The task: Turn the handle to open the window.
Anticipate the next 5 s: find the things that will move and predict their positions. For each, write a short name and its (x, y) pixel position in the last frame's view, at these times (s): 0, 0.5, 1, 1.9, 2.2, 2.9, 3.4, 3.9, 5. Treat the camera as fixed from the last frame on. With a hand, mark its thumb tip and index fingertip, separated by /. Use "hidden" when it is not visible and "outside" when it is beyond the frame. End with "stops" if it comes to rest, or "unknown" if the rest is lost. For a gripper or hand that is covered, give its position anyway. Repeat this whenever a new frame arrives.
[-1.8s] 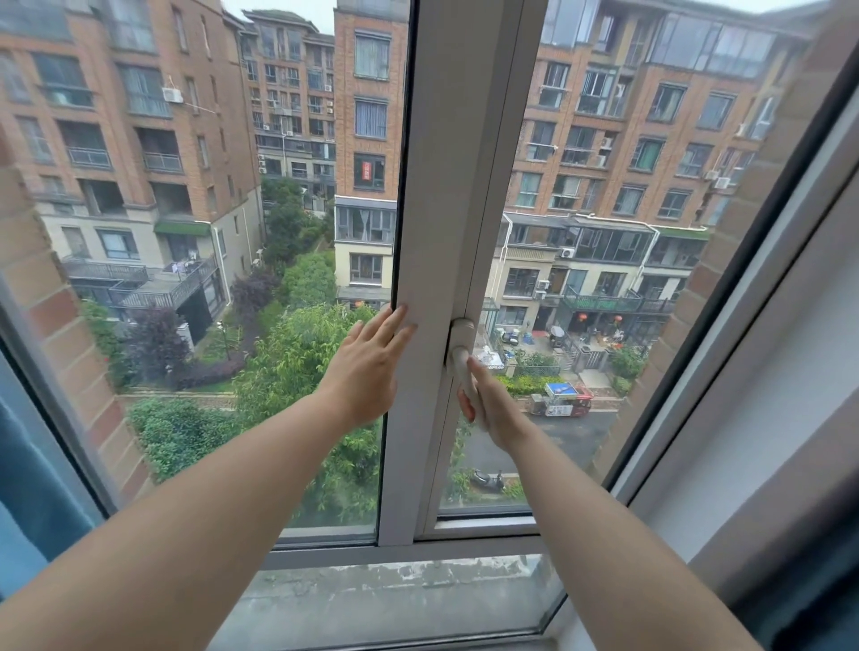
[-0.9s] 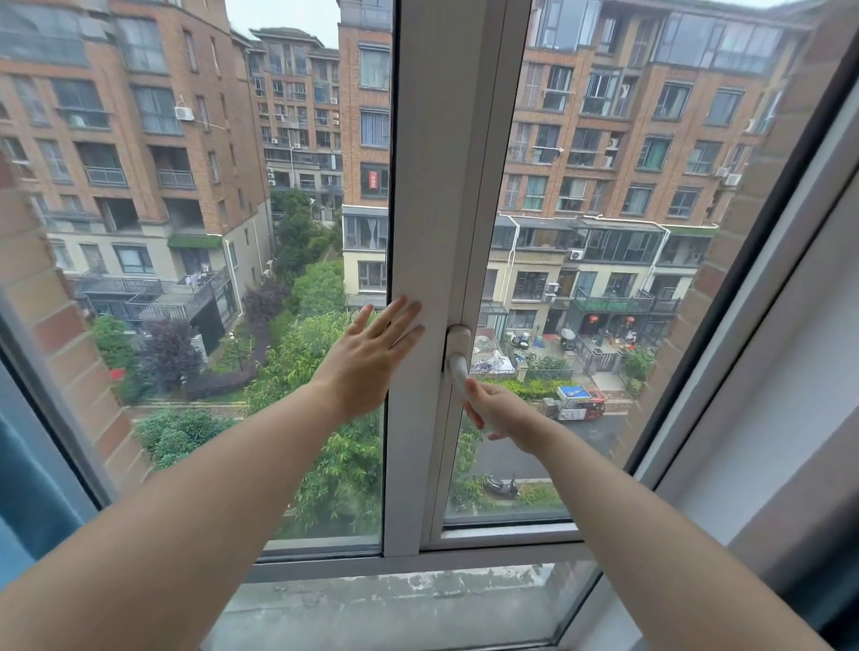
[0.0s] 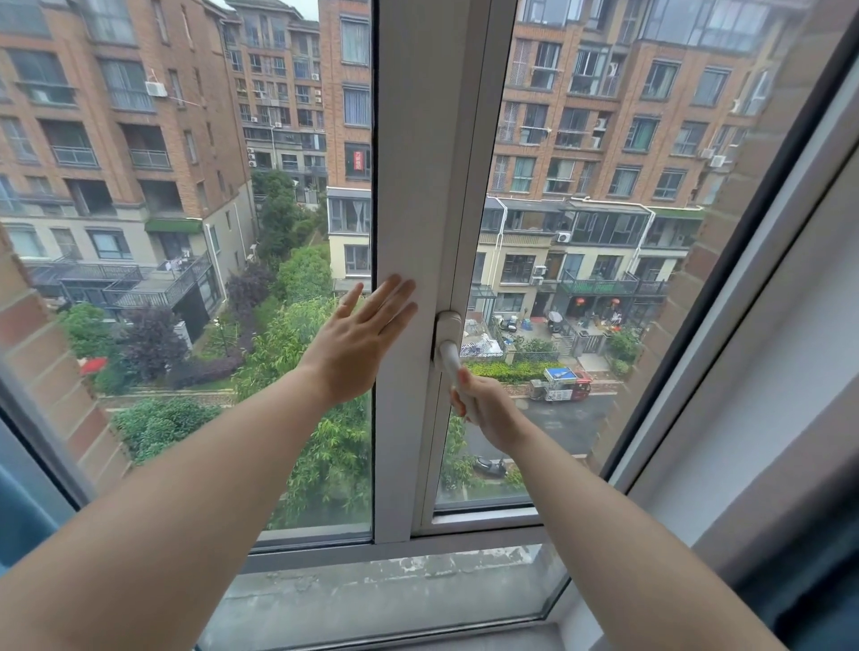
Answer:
white window lever handle: (454, 364) (453, 370) (453, 366) (464, 362) (462, 355) (464, 353) (466, 348) (465, 338) (464, 330)
left hand: (361, 342)/(414, 292) (358, 352)/(410, 299) (362, 337)/(413, 285) (364, 334)/(407, 283) (361, 329)/(409, 281) (371, 324)/(423, 277) (372, 326)/(422, 283) (371, 324)/(420, 276) (396, 324)/(437, 286)
right hand: (454, 364)/(463, 406) (451, 366)/(452, 386) (453, 366)/(463, 405) (449, 359)/(507, 378) (463, 344)/(462, 344) (475, 349)/(487, 361) (468, 346)/(488, 355) (448, 336)/(498, 347) (470, 334)/(496, 348)

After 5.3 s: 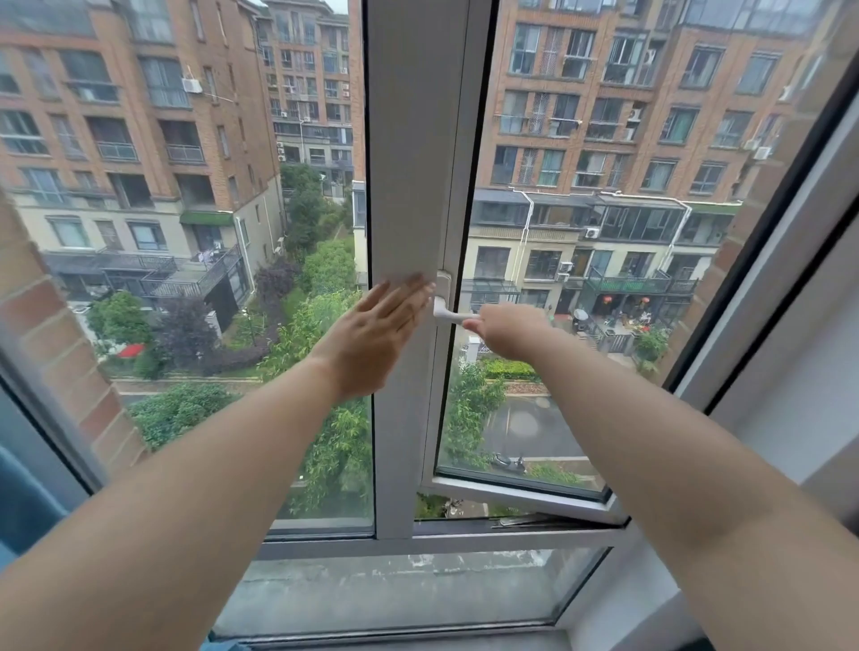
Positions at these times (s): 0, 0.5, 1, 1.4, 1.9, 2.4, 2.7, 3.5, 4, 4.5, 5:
white-framed glass window sash: (593, 239) (602, 254) (593, 256) (596, 255) (586, 249) (576, 235) stops
white window lever handle: (459, 317) (467, 337) (464, 326) (462, 327) (458, 304) (454, 283) (450, 279) (448, 275) (445, 270) (437, 268) (460, 266)
left hand: (384, 333)/(427, 292) (484, 324)/(513, 347) (479, 316)/(497, 324) (481, 319)/(487, 327) unknown
right hand: (464, 320)/(492, 336) (614, 286)/(562, 236) (595, 292)/(577, 223) (592, 295)/(580, 222) (590, 269)/(557, 219) (586, 260)/(546, 211) (580, 259)/(538, 211) (575, 252)/(537, 207) (579, 247)/(533, 204) stops

